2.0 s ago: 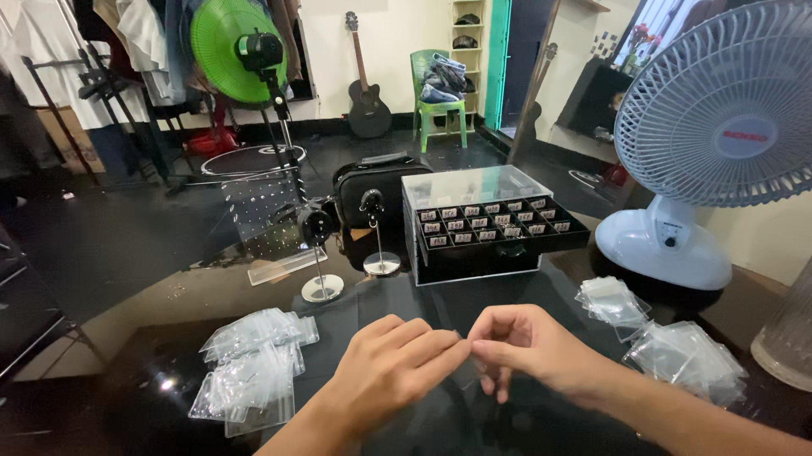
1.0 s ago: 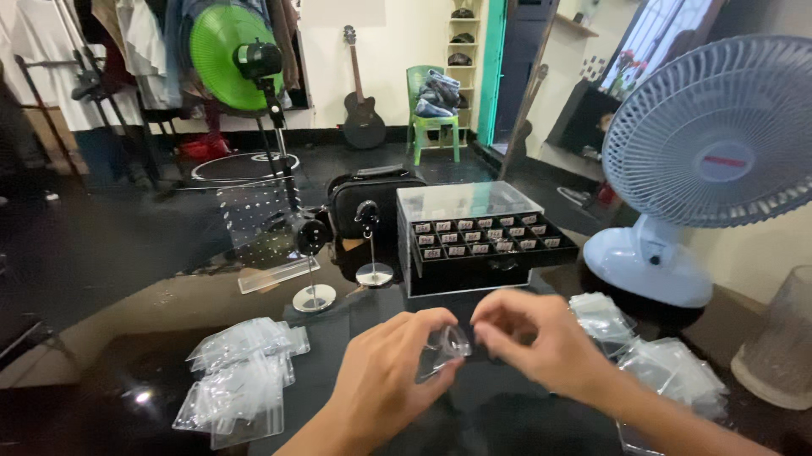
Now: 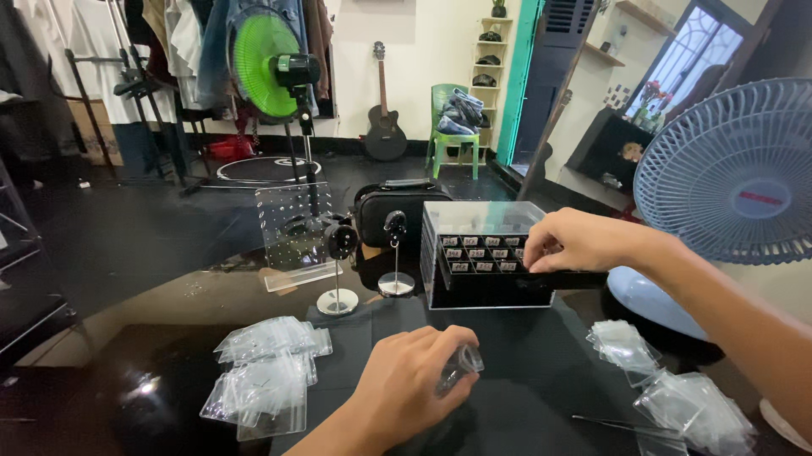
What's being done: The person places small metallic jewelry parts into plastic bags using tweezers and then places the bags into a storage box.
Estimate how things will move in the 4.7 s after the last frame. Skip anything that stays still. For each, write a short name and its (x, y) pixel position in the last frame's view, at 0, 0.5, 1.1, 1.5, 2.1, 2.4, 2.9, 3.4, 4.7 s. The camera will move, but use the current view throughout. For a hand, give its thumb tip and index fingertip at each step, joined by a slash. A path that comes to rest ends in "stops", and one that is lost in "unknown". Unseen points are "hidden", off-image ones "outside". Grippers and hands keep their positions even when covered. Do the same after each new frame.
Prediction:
small clear zip bag: (461, 365) (454, 360) (461, 362) (470, 348) (487, 384) (484, 368) (479, 365) (477, 361) hidden
left hand: (472, 375)/(470, 349) (473, 370)/(463, 340) (482, 377)/(467, 341) (478, 357)/(472, 329) (482, 361)/(471, 369) (471, 353)/(464, 362) (475, 359)/(467, 363) (473, 354)/(465, 361) (375, 339)/(367, 343)
right hand: (533, 270)/(532, 274) (533, 257)/(541, 261) (480, 344)/(473, 349) (491, 347)/(477, 354) (481, 361)/(481, 370) (484, 357)/(483, 364) (482, 358)/(484, 362) (488, 354)/(489, 364) (617, 328)/(614, 326)

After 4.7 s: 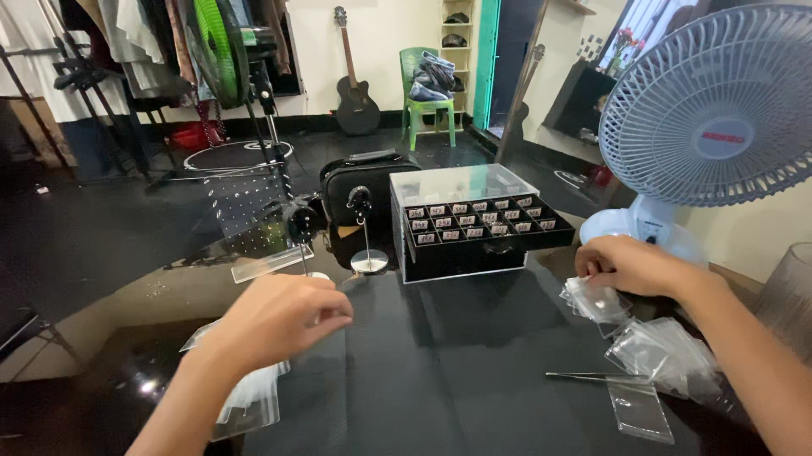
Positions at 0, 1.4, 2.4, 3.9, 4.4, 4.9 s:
small clear zip bag: (586, 290) (464, 353) (451, 322) (447, 325) (460, 333) (470, 333)
left hand: (343, 321)/(337, 326) (460, 328)/(464, 329) (464, 332)/(457, 279) (462, 339)/(454, 292) (476, 351)/(458, 306) (476, 334)/(466, 311)
right hand: (590, 283)/(587, 281) (479, 320)/(481, 332) (505, 232)/(500, 232) (497, 221)/(507, 227) (473, 318)/(472, 322) (473, 320)/(469, 323)

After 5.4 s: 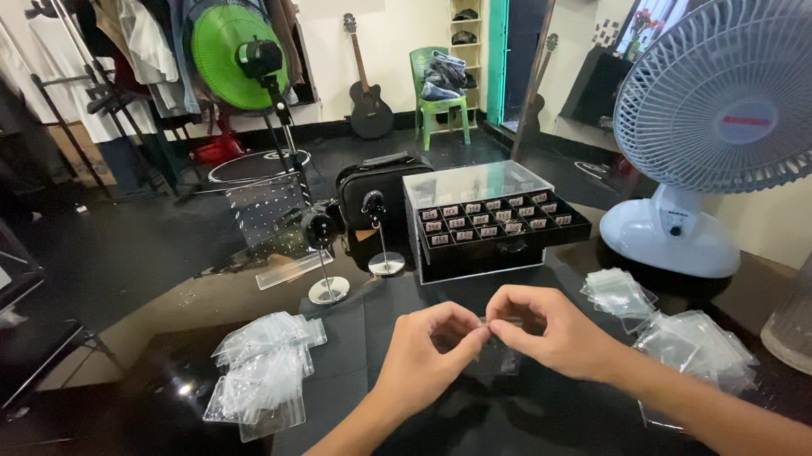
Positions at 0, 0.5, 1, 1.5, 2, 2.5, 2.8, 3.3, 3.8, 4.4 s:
small clear zip bag: (495, 348) (485, 337) (482, 330) (274, 335) hidden hidden hidden hidden hidden hidden
small clear zip bag: hidden hidden hidden hidden (611, 278) (492, 372) (479, 371) (476, 355) (461, 337) (458, 333)
left hand: (488, 332)/(483, 342) (484, 329)/(476, 335) (466, 315)/(466, 320) (267, 338)/(267, 338) (359, 290)/(371, 290) (500, 353)/(499, 347) (481, 342)/(483, 348) (498, 360)/(469, 341) (474, 343)/(463, 315) (470, 343)/(462, 317)
right hand: (492, 326)/(495, 335) (491, 323)/(496, 334) (500, 316)/(497, 327) (603, 265)/(605, 264) (613, 265)/(611, 268) (496, 355)/(501, 360) (494, 348)/(497, 360) (482, 332)/(484, 340) (527, 225)/(527, 225) (516, 233)/(516, 235)

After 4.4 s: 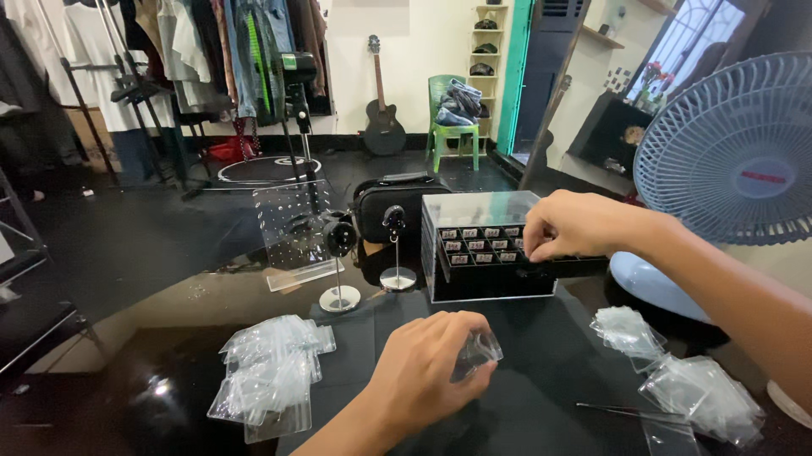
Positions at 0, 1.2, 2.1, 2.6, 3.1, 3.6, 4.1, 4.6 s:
small clear zip bag: (477, 352) (474, 347) (488, 362) (403, 320) (285, 341) hidden hidden hidden
small clear zip bag: hidden hidden hidden hidden hidden (614, 315) (638, 353) (493, 396)
left hand: (488, 363)/(483, 336) (500, 362)/(476, 324) (482, 337)/(475, 347) (399, 297)/(400, 290) (283, 345)/(289, 341) (386, 320)/(382, 321) (466, 350)/(459, 343) (484, 358)/(493, 356)
right hand: (536, 261)/(535, 262) (488, 353)/(484, 337) (493, 342)/(499, 356) (552, 281)/(539, 288) (632, 293)/(630, 299) (631, 309)/(628, 309) (633, 335)/(644, 330) (495, 362)/(496, 377)

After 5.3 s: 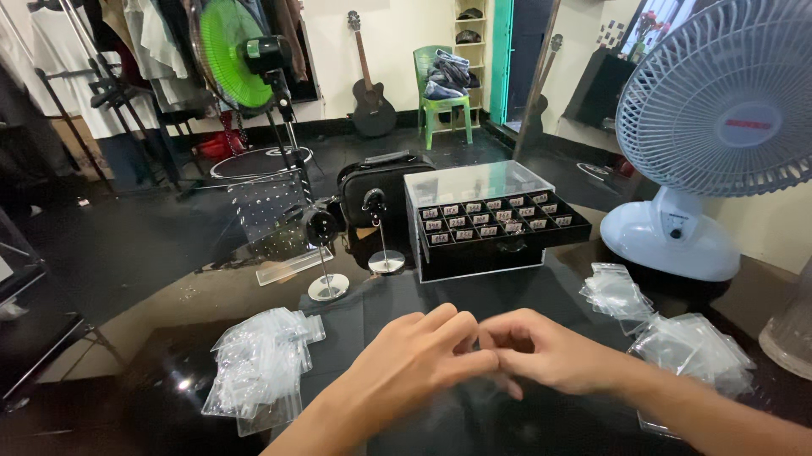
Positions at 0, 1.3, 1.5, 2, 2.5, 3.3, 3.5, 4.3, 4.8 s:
small clear zip bag: (483, 377) (453, 331) (452, 331) (448, 330) (452, 334) (469, 344) (464, 328) (278, 329) hidden
left hand: (460, 355)/(474, 365) (468, 342)/(463, 305) (470, 339)/(458, 309) (476, 345)/(450, 299) (482, 353)/(452, 301) (465, 335)/(459, 347) (449, 321)/(444, 332) (271, 334)/(273, 330) (358, 305)/(361, 306)
right hand: (480, 355)/(501, 374) (520, 232)/(519, 233) (517, 231)/(516, 232) (500, 245)/(502, 249) (477, 317)/(469, 324) (473, 332)/(476, 338) (476, 318)/(476, 326) (617, 284)/(607, 280) (610, 281)/(604, 278)

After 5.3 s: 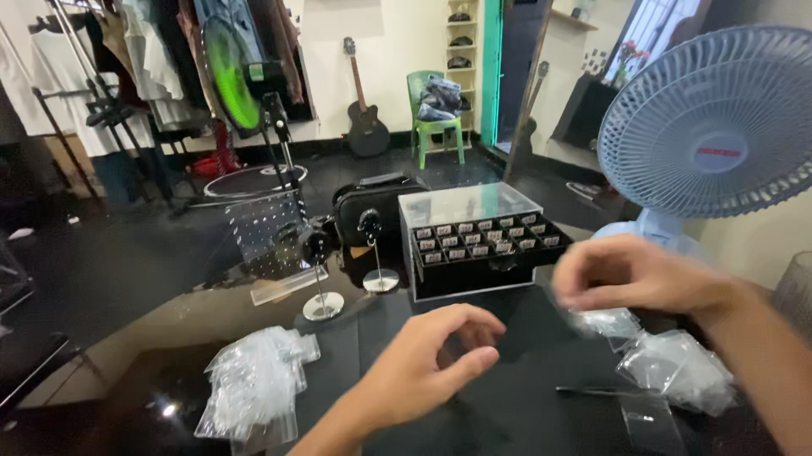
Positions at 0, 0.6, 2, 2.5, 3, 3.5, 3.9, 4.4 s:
small clear zip bag: (566, 310) (488, 343) (489, 361) (474, 365) (459, 344) (458, 348) stops
left hand: (492, 352)/(497, 335) (475, 339)/(480, 340) (463, 343)/(469, 347) (487, 376)/(459, 358) (476, 352)/(463, 324) (478, 359)/(465, 332) (478, 365)/(462, 332) (475, 366)/(459, 333)
right hand: (576, 305)/(569, 301) (503, 336)/(484, 320) (476, 341)/(481, 360) (470, 343)/(482, 355) (514, 240)/(516, 243) (504, 245)/(508, 250) (499, 246)/(509, 249) (506, 238)/(511, 243)

